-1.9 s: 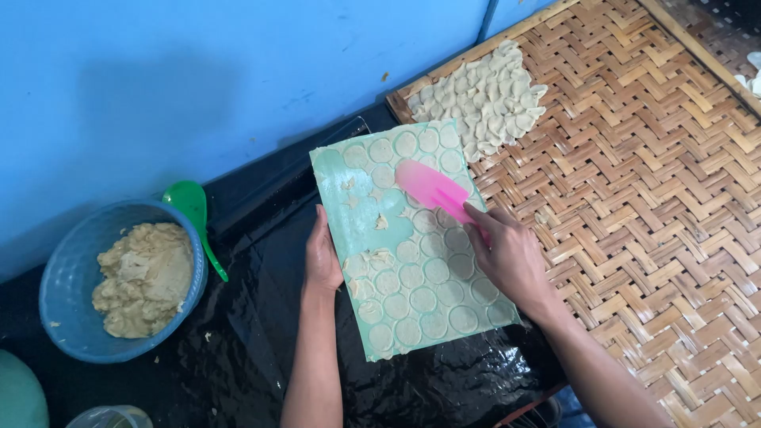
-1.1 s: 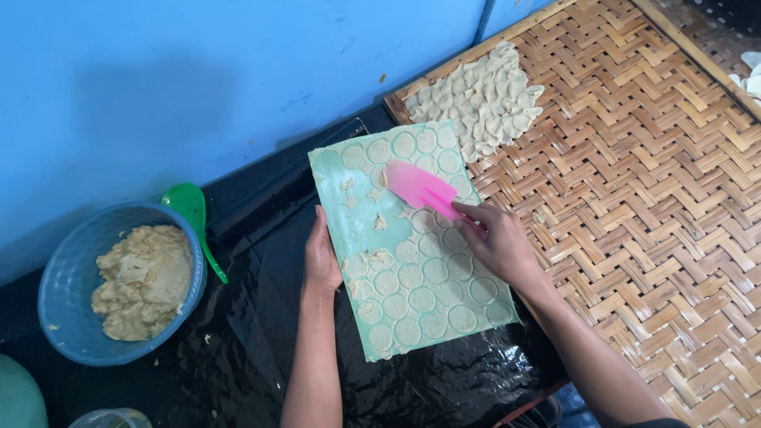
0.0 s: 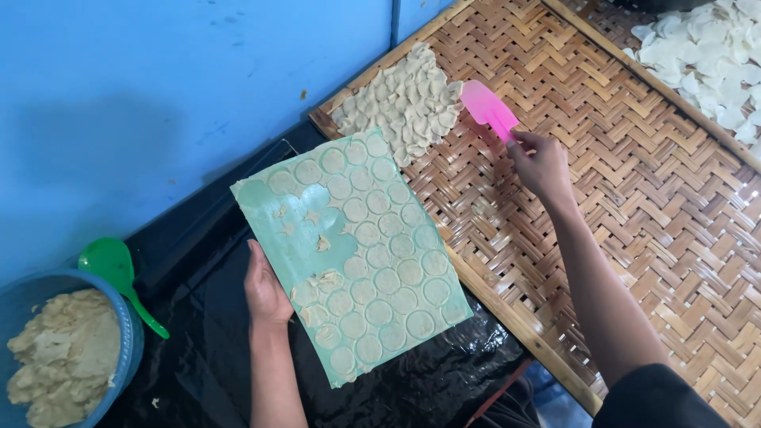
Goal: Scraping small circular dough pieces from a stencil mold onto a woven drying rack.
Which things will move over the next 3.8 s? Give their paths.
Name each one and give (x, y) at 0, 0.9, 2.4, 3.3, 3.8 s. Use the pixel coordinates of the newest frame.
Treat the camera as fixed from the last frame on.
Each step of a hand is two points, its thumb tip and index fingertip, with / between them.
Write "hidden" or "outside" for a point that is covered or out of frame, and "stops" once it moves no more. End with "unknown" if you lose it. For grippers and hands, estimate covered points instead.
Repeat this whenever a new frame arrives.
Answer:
pink plastic spatula: (491, 112) (390, 165) (353, 199) (331, 185) (330, 188)
small round dough piece: (308, 172) (306, 170) (306, 168) (294, 174) (291, 176)
right hand: (512, 143)/(515, 134) (429, 199)/(425, 179) (394, 234)/(388, 213) (372, 217)/(365, 197) (372, 217)/(364, 200)

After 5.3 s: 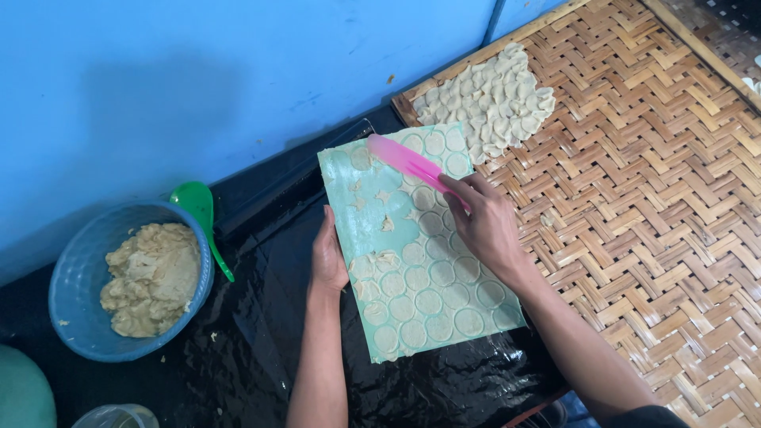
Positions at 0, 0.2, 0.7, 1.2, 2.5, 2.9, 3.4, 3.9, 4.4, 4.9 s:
pink plastic spatula: (409, 163) (409, 164) (405, 169) (403, 171) (579, 94) (581, 84) (524, 136) (418, 165) (400, 173) (422, 176)
green stencil mold board: (421, 240) (421, 240) (421, 241) (421, 241) (410, 242) (406, 243) (401, 234) (410, 231) stops
small round dough piece: (363, 158) (362, 158) (364, 158) (361, 160) (543, 86) (542, 86) hidden hidden hidden hidden
right hand: (447, 197)/(442, 178) (447, 197)/(441, 179) (442, 205)/(438, 188) (439, 205)/(435, 188) (600, 122)/(605, 110) (604, 116)/(606, 99) (553, 176)/(552, 160) (456, 206)/(452, 185) (441, 206)/(433, 183) (457, 217)/(452, 196)

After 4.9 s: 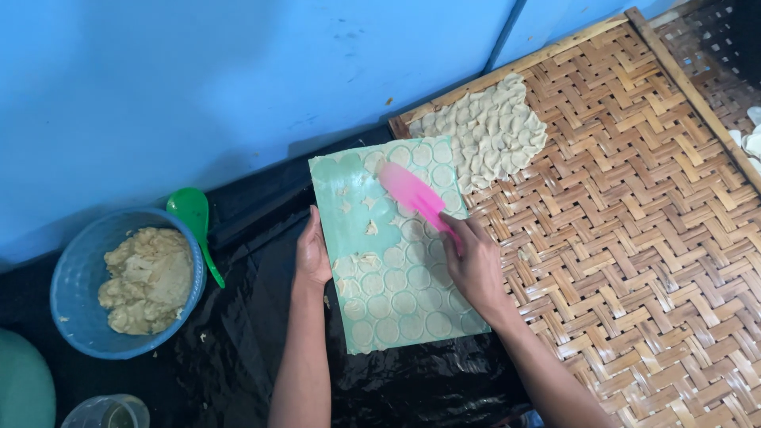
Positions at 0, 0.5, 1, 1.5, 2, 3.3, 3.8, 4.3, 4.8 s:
right hand: (444, 236)/(441, 216) (443, 247)/(440, 227) (442, 226)/(442, 208) (437, 231)/(438, 213) (441, 225)/(441, 207) (445, 217)/(443, 200) (444, 216)/(440, 198) (445, 215)/(443, 198) (443, 226)/(438, 209)

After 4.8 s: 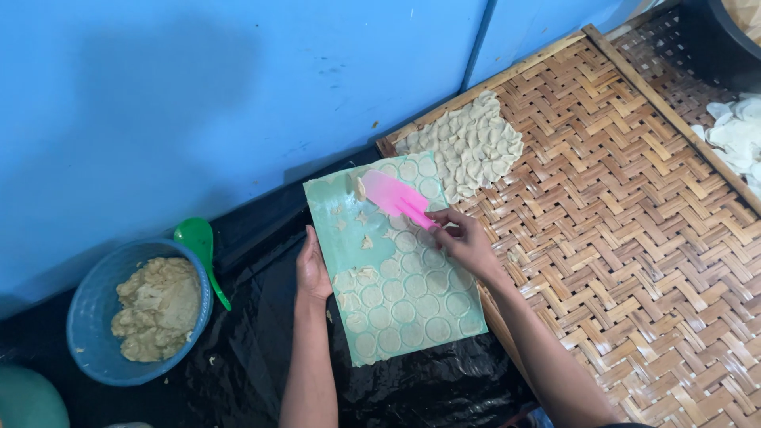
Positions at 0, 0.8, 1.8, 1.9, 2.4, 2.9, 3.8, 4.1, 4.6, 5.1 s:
pink plastic spatula: (398, 199) (538, 130) (478, 162) (438, 187) (427, 191) (425, 191) (429, 191) (507, 147) (534, 123) (543, 121)
small round dough piece: hidden (382, 175) (384, 174) (385, 174) (384, 172) (385, 174) (399, 166) (482, 126) (507, 104) (507, 109)
small round dough piece: (360, 187) (509, 112) (510, 119) (510, 119) (510, 119) (510, 119) (510, 119) hidden hidden hidden
right hand: (434, 232)/(428, 217) (558, 163)/(560, 153) (506, 198)/(505, 183) (470, 223)/(466, 205) (450, 229)/(451, 213) (449, 227)/(449, 211) (454, 227)/(450, 216) (525, 187)/(524, 175) (553, 152)/(553, 144) (559, 148)/(564, 138)

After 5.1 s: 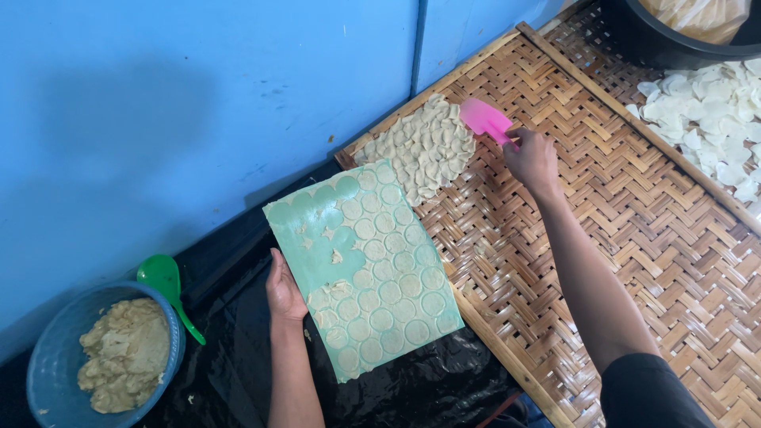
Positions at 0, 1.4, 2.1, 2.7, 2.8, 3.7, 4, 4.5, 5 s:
pink plastic spatula: (489, 120) (409, 193) (401, 192) (432, 164) (446, 151) (471, 105) (478, 104) (432, 144) (392, 207)
small round dough piece: (367, 180) (368, 181) (369, 178) (404, 145) (421, 132) (448, 93) (442, 96) stops
right hand: (506, 144)/(510, 133) (436, 219)/(436, 206) (433, 221)/(429, 210) (458, 198)/(454, 189) (470, 184)/(466, 176) (485, 127)/(487, 122) (494, 126)/(497, 116) (463, 172)/(460, 162) (424, 234)/(421, 218)

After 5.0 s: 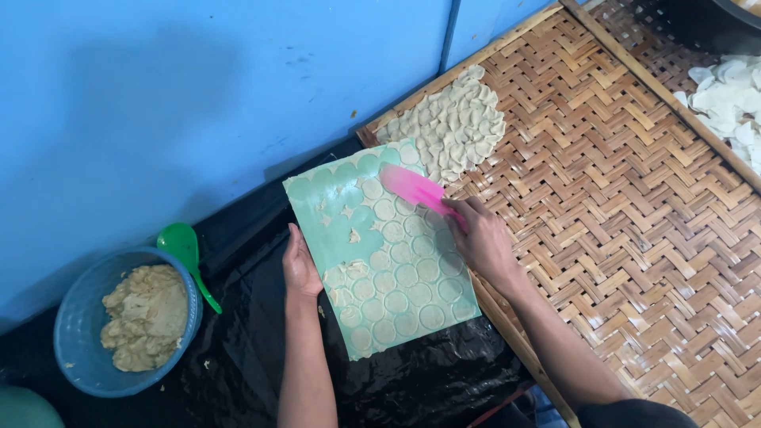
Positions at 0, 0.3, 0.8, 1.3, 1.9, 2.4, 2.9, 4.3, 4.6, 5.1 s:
pink plastic spatula: (415, 189) (408, 187) (413, 191) (412, 194) (411, 196) (448, 165) (516, 95) (460, 187) (458, 187) (452, 189)
small round dough piece: (372, 189) (372, 189) (373, 189) (372, 190) (375, 190) (413, 147) (492, 79) hidden hidden hidden
right hand: (447, 219)/(445, 202) (442, 216)/(439, 200) (448, 218)/(443, 203) (449, 217)/(445, 205) (445, 219)/(443, 208) (475, 203)/(469, 192) (531, 123)/(534, 117) (487, 217)/(488, 205) (479, 218)/(482, 206) (479, 217)/(480, 205)

